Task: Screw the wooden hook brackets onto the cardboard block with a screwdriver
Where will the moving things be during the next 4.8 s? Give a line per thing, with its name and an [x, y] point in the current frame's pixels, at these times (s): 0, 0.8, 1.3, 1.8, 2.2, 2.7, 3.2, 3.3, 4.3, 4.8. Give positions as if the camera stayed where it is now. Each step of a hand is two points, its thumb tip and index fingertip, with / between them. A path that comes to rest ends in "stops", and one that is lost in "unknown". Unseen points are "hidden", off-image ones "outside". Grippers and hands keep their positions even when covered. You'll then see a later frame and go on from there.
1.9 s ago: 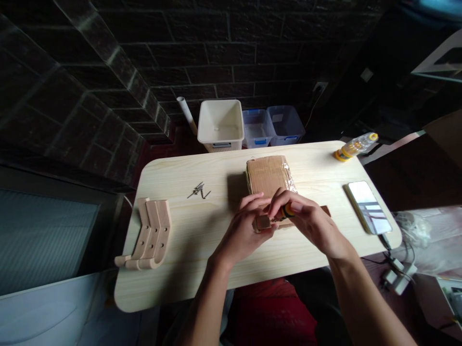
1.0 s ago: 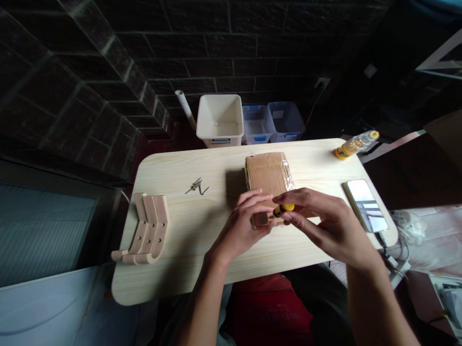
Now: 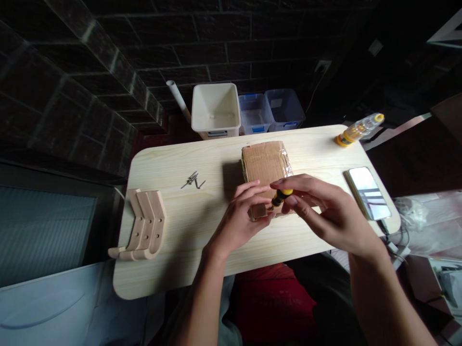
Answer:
right hand: [290, 206]/[274, 187] [289, 207]/[276, 192] [287, 208]/[275, 191] [288, 210]/[274, 192] [288, 210]/[275, 189] [286, 212]/[277, 191] [286, 216]/[279, 194] [286, 217]/[281, 195] [289, 212]/[279, 194] [290, 211]/[278, 191]

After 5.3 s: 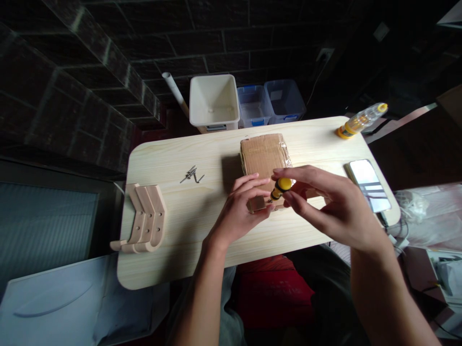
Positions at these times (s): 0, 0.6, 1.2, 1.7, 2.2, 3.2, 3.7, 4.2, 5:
yellow and black screwdriver: [281, 187] [273, 198] [272, 207] [275, 200] [277, 196] [277, 202] stops
left hand: [273, 207]/[272, 198] [271, 206]/[270, 201] [272, 208]/[270, 199] [272, 208]/[271, 202] [273, 211]/[270, 196] [266, 216]/[263, 198] stops
right hand: [288, 202]/[273, 176] [283, 199]/[268, 204] [276, 197]/[272, 191] [286, 199]/[273, 189] [282, 198]/[275, 188] [285, 203]/[287, 198] [286, 202]/[279, 190] [278, 200]/[278, 189] [279, 201]/[274, 187]

